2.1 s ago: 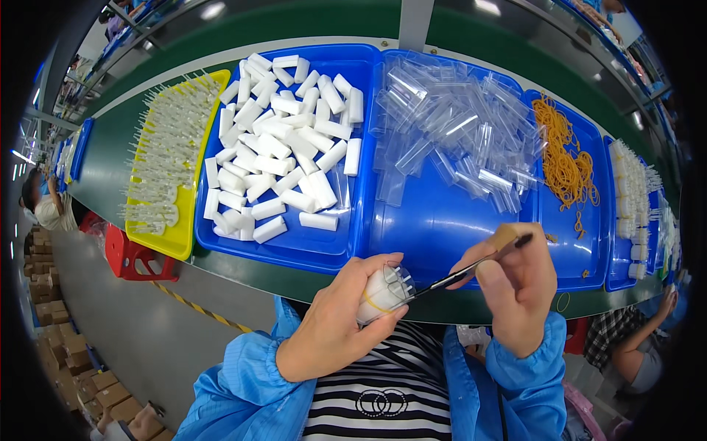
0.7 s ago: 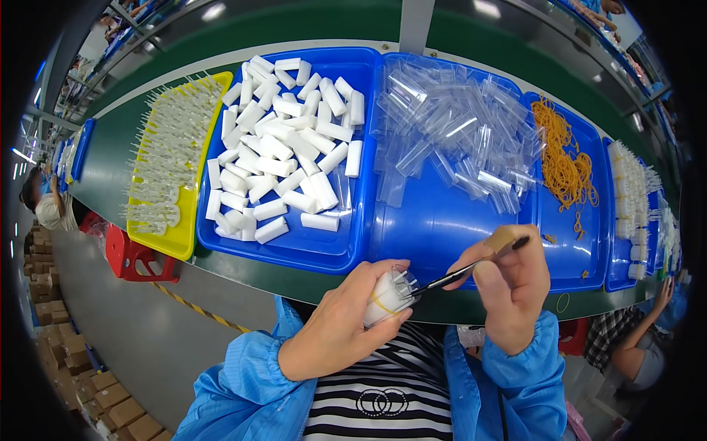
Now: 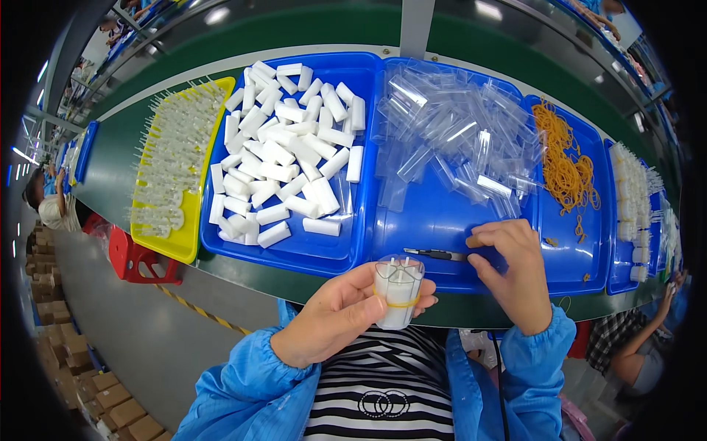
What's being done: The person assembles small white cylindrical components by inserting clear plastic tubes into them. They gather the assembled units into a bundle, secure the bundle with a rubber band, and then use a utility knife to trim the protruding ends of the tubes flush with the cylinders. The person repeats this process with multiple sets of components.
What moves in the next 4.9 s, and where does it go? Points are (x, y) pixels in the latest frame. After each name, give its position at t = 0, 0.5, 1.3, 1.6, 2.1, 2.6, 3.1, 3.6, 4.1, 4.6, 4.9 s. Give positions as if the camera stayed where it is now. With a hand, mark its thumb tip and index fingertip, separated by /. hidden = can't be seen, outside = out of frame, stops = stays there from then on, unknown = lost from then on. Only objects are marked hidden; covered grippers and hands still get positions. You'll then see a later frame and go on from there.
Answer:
banded bundle of white cylinders: (397, 292) (402, 298) (627, 246) (623, 256) (634, 280) stops
pronged holder with white cylinders: hidden hidden hidden hidden (165, 225) (165, 221) (175, 226) (266, 276) (273, 273) (235, 253) (260, 271)
left hand: (388, 298)/(413, 262) (375, 276)/(417, 268) (408, 316)/(425, 274) (390, 318)/(409, 275) (217, 242)/(212, 235) (189, 234)/(183, 223) (190, 239)/(186, 226) (291, 309)/(289, 297) (295, 300)/(282, 294) (261, 280)/(245, 274) (280, 303)/(280, 299)
right hand: (482, 255)/(481, 243) (452, 271)/(448, 247) (623, 257)/(638, 250) (620, 258)/(631, 255) (466, 237)/(454, 217) (329, 235)/(314, 227) (331, 242)/(314, 229) (320, 201)/(327, 185) (310, 271)/(311, 232) (282, 221)/(274, 209) (282, 200)/(282, 184)

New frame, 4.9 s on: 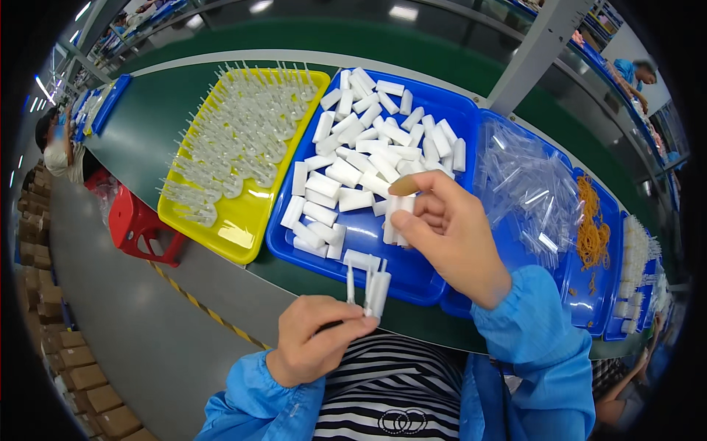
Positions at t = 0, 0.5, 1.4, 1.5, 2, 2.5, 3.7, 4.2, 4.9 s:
pronged holder with white cylinders: (369, 293) (383, 305) (371, 297) (376, 296) (377, 292) (367, 276) (381, 295) (357, 276) (395, 294)
left hand: (352, 323)/(369, 320) (366, 322)/(353, 314) (358, 331)/(373, 328) (360, 330)/(376, 325) (365, 327)/(369, 316) (355, 310)/(360, 302) (364, 314)/(353, 304) (350, 308)/(360, 299) (372, 334)/(394, 322)
right hand: (395, 224)/(392, 206) (385, 314)/(386, 276) (383, 249)/(380, 229) (386, 265)/(381, 247) (389, 294)/(391, 273) (399, 245)/(397, 219) (394, 306)/(394, 264) (389, 228)/(385, 218) (418, 265)/(413, 244)

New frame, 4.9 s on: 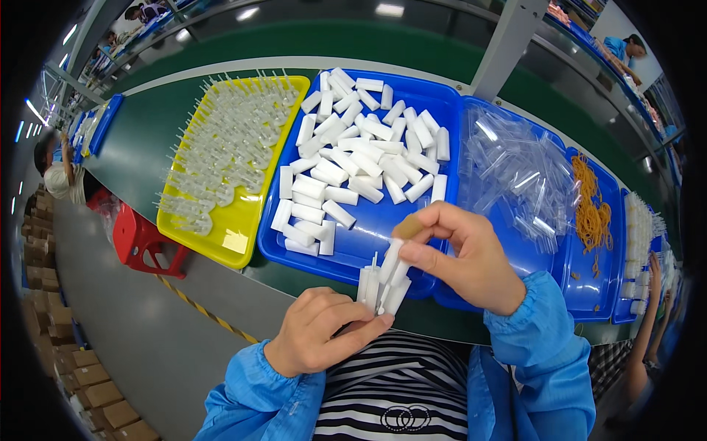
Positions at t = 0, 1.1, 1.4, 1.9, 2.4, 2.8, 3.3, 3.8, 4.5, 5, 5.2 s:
pronged holder with white cylinders: (381, 289) (466, 293) (465, 291) (453, 289) (451, 289) (461, 299) (470, 299) (454, 299) stops
clear plastic sleeve: hidden hidden (513, 240) (504, 283) (480, 296) (470, 313) hidden hidden hidden hidden hidden
clear plastic sleeve: hidden hidden hidden (506, 241) (506, 241) (506, 241) (506, 241) (506, 241) (505, 259) (492, 283) (493, 291)
left hand: (367, 330)/(387, 317) (449, 320)/(463, 290) (454, 317)/(467, 289) (449, 314)/(457, 287) (450, 315)/(455, 287) (438, 330)/(421, 295) (449, 324)/(454, 295) (443, 323)/(451, 297) (432, 303)/(444, 284) (432, 300)/(441, 281) (440, 307)/(447, 290)
right hand: (404, 258)/(398, 238) (531, 246)/(535, 228) (517, 258)/(524, 224) (495, 296)/(514, 261) (478, 301)/(495, 270) (476, 316)/(489, 284) (477, 323)/(486, 293) (468, 316)/(477, 297) (513, 261)/(520, 227) (487, 293)/(505, 262) (484, 299)/(508, 271)

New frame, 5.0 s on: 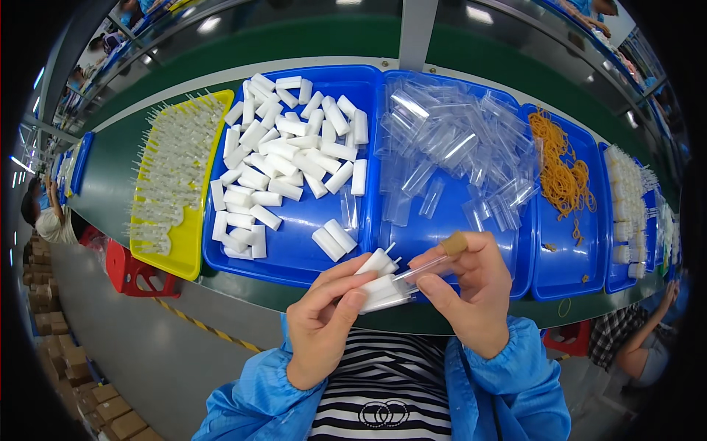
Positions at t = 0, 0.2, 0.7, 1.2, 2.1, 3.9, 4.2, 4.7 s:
pronged holder with white cylinders: (381, 283) (385, 286) (375, 284) (388, 284) (393, 279) (375, 280) (394, 274) (408, 272)
clear plastic sleeve: (426, 271) (427, 280) (414, 287) (408, 294) hidden hidden hidden hidden
clear plastic sleeve: (474, 218) (474, 218) (474, 218) (474, 218) hidden (416, 284) (432, 259) hidden
left hand: (361, 294)/(369, 273) (370, 301)/(375, 282) (378, 304)/(378, 278) (365, 313)/(355, 288) (384, 301)/(392, 271) (379, 292)/(379, 274) (390, 291)/(393, 266) (383, 304)/(378, 280)
right hand: (419, 283)/(440, 246) (416, 290)/(444, 256) (407, 296)/(428, 264) (412, 297)/(425, 265) (479, 249)/(486, 225) (405, 291)/(429, 263) (426, 271)/(440, 240) (438, 269)/(448, 240)

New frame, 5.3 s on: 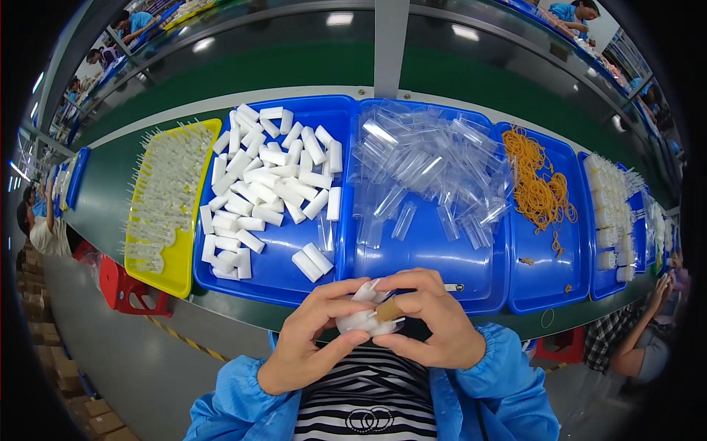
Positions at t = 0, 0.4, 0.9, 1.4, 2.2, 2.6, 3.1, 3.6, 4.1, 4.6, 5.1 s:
pronged holder with white cylinders: (368, 310) (378, 299) (361, 299) (347, 299) (361, 296) (367, 300) (365, 308) (367, 307) (355, 298) (354, 304) (367, 301)
clear plastic sleeve: hidden hidden (425, 251) (386, 285) (384, 295) (387, 302) hidden hidden hidden hidden hidden
clear plastic sleeve: hidden hidden hidden hidden (424, 223) (424, 223) (424, 223) (425, 223) (393, 286) (389, 309) (388, 302)
left hand: (364, 335)/(364, 300) (374, 317)/(379, 289) (364, 316)/(370, 292) (349, 317)/(349, 291) (356, 314)/(359, 287) (349, 330)/(338, 307) (350, 335)/(347, 303) (351, 324)/(355, 300) (348, 319)/(348, 294) (352, 318)/(351, 302) (360, 326)/(362, 296)
right hand: (384, 338)/(384, 306) (448, 242)/(449, 217) (428, 258)/(426, 219) (383, 290)/(399, 254) (388, 295)/(398, 269) (395, 304)/(409, 272) (380, 336)/(384, 304) (434, 253)/(423, 226) (390, 295)/(404, 255) (382, 319)/(402, 291) (388, 305)/(400, 281)

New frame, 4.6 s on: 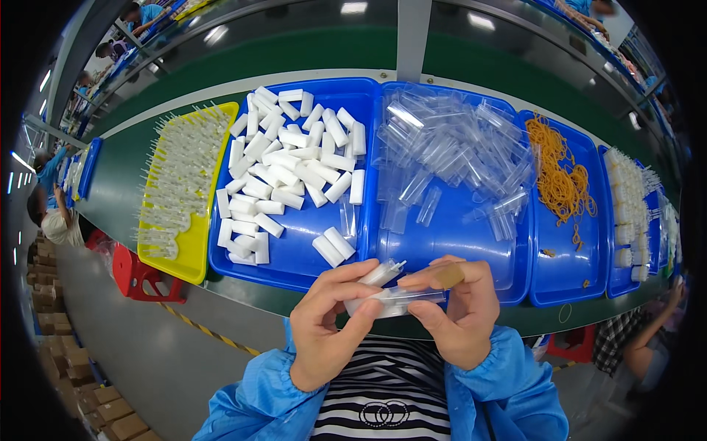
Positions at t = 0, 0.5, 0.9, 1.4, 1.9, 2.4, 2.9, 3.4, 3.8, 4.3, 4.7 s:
pronged holder with white cylinders: (379, 291) (392, 288) (398, 297) (395, 310) (375, 310) (382, 302) (346, 267) (372, 282) (442, 359) (423, 322) (406, 305)
clear plastic sleeve: (418, 297) (415, 290) (409, 308) hidden hidden hidden hidden hidden hidden hidden hidden
orange rubber band: hidden hidden hidden hidden hidden (576, 209) (438, 272) (418, 271) (447, 300) (424, 301) (405, 301)
left hand: (377, 305)/(376, 289) (384, 314)/(387, 282) (385, 335)/(370, 303) (389, 323)/(394, 285) (412, 342)/(398, 316) (418, 320)/(411, 292) (395, 271)/(380, 269) (408, 310)/(389, 295) (458, 364)/(460, 323) (428, 328)/(411, 241) (419, 348)/(420, 263)
right hand: (408, 307)/(430, 278) (414, 293)/(427, 268) (413, 307)/(427, 278) (394, 341)/(402, 280) (520, 249)/(533, 222) (578, 206)/(583, 205) (445, 294)/(436, 278) (442, 323)/(441, 277) (469, 231)/(484, 174) (400, 349)/(398, 287) (431, 325)/(444, 261)

